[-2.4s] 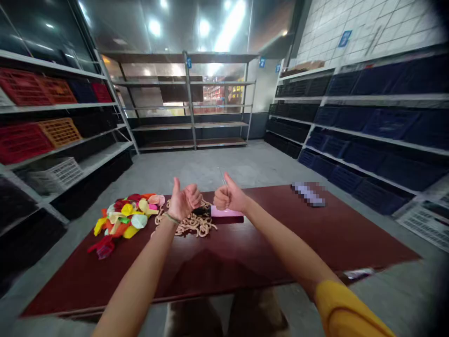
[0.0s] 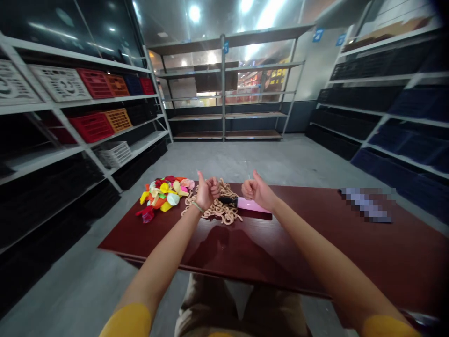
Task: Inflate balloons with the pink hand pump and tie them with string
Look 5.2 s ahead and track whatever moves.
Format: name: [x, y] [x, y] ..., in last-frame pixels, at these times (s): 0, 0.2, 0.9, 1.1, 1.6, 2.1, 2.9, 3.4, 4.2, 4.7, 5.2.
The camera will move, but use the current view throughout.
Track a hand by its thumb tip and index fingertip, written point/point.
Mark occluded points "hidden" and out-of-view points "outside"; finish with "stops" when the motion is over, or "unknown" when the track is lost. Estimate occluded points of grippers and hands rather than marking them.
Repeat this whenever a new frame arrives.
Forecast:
pink hand pump with black nozzle: [247, 204] [247, 204] [247, 204] [238, 202] [245, 202] [239, 201] [232, 202] [232, 201] [226, 199] [219, 201] [228, 200]
pale mint-white balloon: [173, 198] [173, 198] [176, 198] [180, 191] [197, 189] [184, 192] [188, 190] [194, 190] [197, 190] [187, 192] [154, 179]
left hand: [200, 171]/[214, 185] [200, 182]/[203, 188] [173, 201]/[177, 198] [178, 193]/[179, 192] [196, 182]/[199, 185] [181, 189]/[182, 183] [197, 189]/[193, 181] [207, 189]/[196, 181] [207, 188]/[209, 184] [195, 188]/[200, 191] [168, 176]/[173, 182]
right hand: [253, 171]/[252, 191] [231, 191]/[232, 196] [228, 208]/[224, 208] [241, 201]/[237, 200] [249, 208]/[244, 195] [246, 210]/[240, 195] [241, 212]/[234, 199] [240, 212]/[234, 197] [235, 213]/[231, 196] [229, 214]/[225, 199] [237, 212]/[237, 200]

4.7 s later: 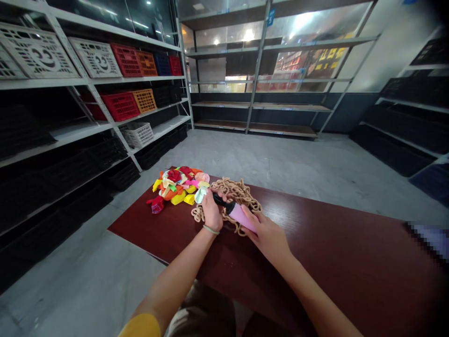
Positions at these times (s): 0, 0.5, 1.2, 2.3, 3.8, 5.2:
pink hand pump with black nozzle: [239, 214] [248, 216] [256, 214] [274, 207] [277, 208] [257, 206]
pale mint-white balloon: [201, 193] [163, 172] [175, 165] [186, 184] [186, 179] [182, 180]
left hand: [210, 188]/[216, 192] [181, 170]/[186, 176] [195, 164]/[197, 172] [206, 181]/[209, 187] [210, 179]/[212, 186] [210, 183]/[212, 188]
right hand: [247, 226]/[244, 206] [257, 225]/[259, 210] [258, 224]/[263, 211] [288, 215]/[289, 204] [292, 216]/[291, 205] [278, 219]/[276, 205]

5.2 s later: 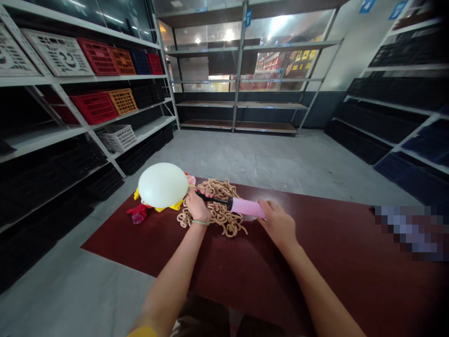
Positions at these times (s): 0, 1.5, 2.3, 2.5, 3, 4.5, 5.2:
pink hand pump with black nozzle: [241, 206] [246, 208] [243, 207] [260, 207] [235, 207] [235, 209] [230, 209]
pale mint-white balloon: [163, 185] [178, 181] [170, 179] [164, 185] [175, 178] [169, 183] [160, 184]
left hand: [194, 186]/[196, 191] [208, 186]/[213, 195] [201, 185]/[206, 193] [196, 185]/[200, 191] [202, 184]/[207, 192] [202, 187]/[206, 192] [197, 185]/[202, 194]
right hand: [263, 216]/[260, 203] [264, 215]/[262, 205] [263, 216]/[261, 205] [278, 212]/[278, 203] [256, 219]/[253, 207] [254, 221]/[252, 209] [249, 222]/[248, 209]

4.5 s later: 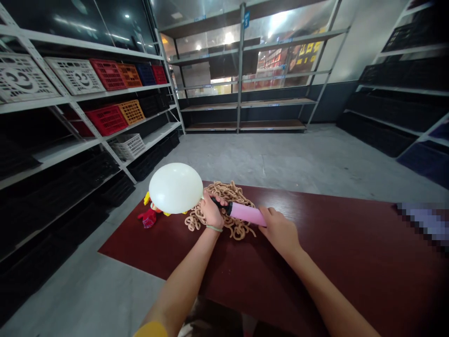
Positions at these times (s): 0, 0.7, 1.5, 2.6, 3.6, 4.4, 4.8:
pink hand pump with black nozzle: [241, 212] [235, 211] [240, 211] [278, 213] [266, 220] hidden hidden
pale mint-white balloon: [175, 188] [167, 189] [168, 191] [178, 169] [190, 168] [282, 190] [289, 189]
left hand: [207, 190]/[211, 196] [202, 189]/[208, 197] [204, 193]/[208, 198] [202, 192]/[206, 196] [208, 196]/[212, 201] [277, 227]/[260, 232] [285, 230]/[268, 238]
right hand: [263, 224]/[260, 211] [257, 224]/[255, 211] [259, 224]/[254, 207] [296, 222]/[288, 207] [284, 216]/[281, 199] [266, 221]/[262, 207] [272, 217]/[266, 204]

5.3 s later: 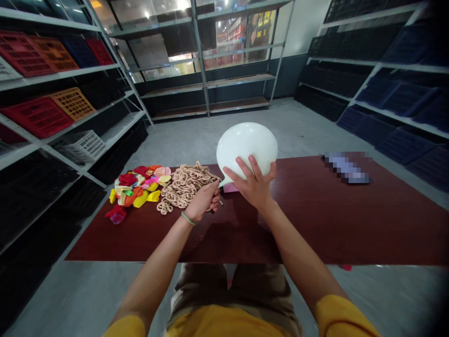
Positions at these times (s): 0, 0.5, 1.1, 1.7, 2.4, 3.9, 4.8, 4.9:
pale mint-white balloon: [247, 152] [215, 146] [207, 151] [200, 156] [196, 153] [187, 151] [193, 157] [193, 157]
short piece of beige string: hidden hidden [212, 192] [172, 154] [178, 173] [192, 178] [196, 180] [196, 179]
left hand: [220, 179]/[216, 193] [196, 176]/[197, 179] unknown
right hand: [234, 181]/[224, 170] [223, 188]/[213, 178] [214, 190]/[209, 190] [165, 130]/[168, 132] [185, 169]/[186, 172] [200, 173]/[201, 175] stops

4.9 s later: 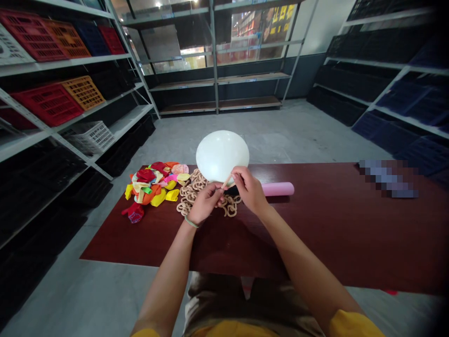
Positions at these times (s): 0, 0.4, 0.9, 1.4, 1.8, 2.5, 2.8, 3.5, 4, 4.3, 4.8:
pale mint-white balloon: [222, 156] [222, 156] [218, 158] [225, 159] [231, 163] [252, 193] [246, 191] [235, 145] [237, 157] stops
short piece of beige string: [227, 182] [226, 182] [225, 196] [222, 190] [229, 178] [238, 170] [225, 171] [222, 164] [224, 184] [222, 185] [218, 185]
left hand: [224, 189]/[228, 190] [221, 187]/[224, 193] [226, 195]/[225, 195] [219, 187]/[219, 198] [228, 161]/[211, 179] [245, 178]/[225, 192] [223, 165]/[219, 187] [221, 164]/[223, 176] [228, 185]/[226, 187] [231, 190]/[229, 192] [223, 187]/[221, 186]
right hand: [235, 176]/[231, 175] [231, 181]/[235, 177] [226, 189]/[230, 188] [238, 185]/[233, 189] [246, 180]/[243, 181] [241, 147]/[244, 144] [239, 156]/[233, 155] [241, 165]/[239, 168] [238, 178]/[234, 178] [233, 185]/[230, 186] [230, 187]/[229, 188]

